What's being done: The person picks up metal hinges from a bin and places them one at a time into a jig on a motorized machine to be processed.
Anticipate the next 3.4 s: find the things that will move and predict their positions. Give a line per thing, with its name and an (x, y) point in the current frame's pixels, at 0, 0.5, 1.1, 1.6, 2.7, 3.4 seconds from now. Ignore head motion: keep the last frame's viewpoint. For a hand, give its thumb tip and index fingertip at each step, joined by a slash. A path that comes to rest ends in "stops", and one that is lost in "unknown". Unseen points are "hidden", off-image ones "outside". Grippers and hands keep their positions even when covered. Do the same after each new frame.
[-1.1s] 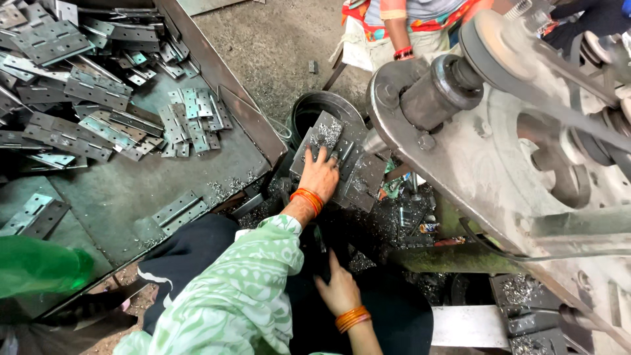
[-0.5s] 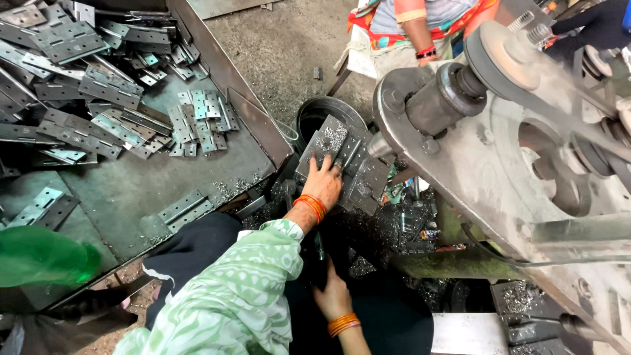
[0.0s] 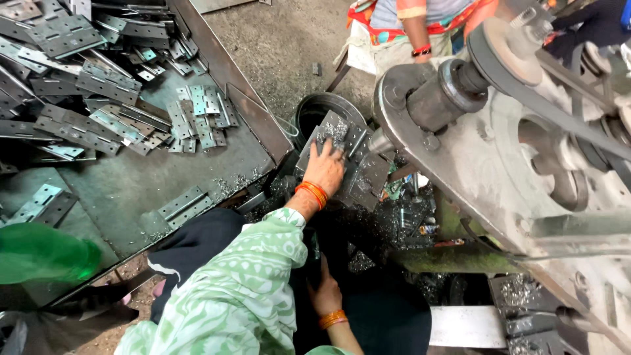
steel hinge: (353, 147) (349, 147) (349, 147) (349, 147) (354, 139) (353, 134)
steel hinge: (186, 207) (186, 207) (188, 199) (312, 162) (343, 167) (339, 163)
dark metal lever handle: (314, 248) (318, 232) (319, 231) (317, 226) (323, 233) (320, 234)
left hand: (340, 167)/(341, 156) (181, 186)/(182, 170) (178, 197)/(176, 178) (295, 157)/(298, 133) (329, 184)/(330, 178) (330, 179)/(328, 175)
right hand: (305, 282)/(323, 254) (318, 258)/(330, 233) (319, 257)/(329, 233) (315, 258)/(328, 232) (319, 261)/(332, 233) (316, 266)/(332, 237)

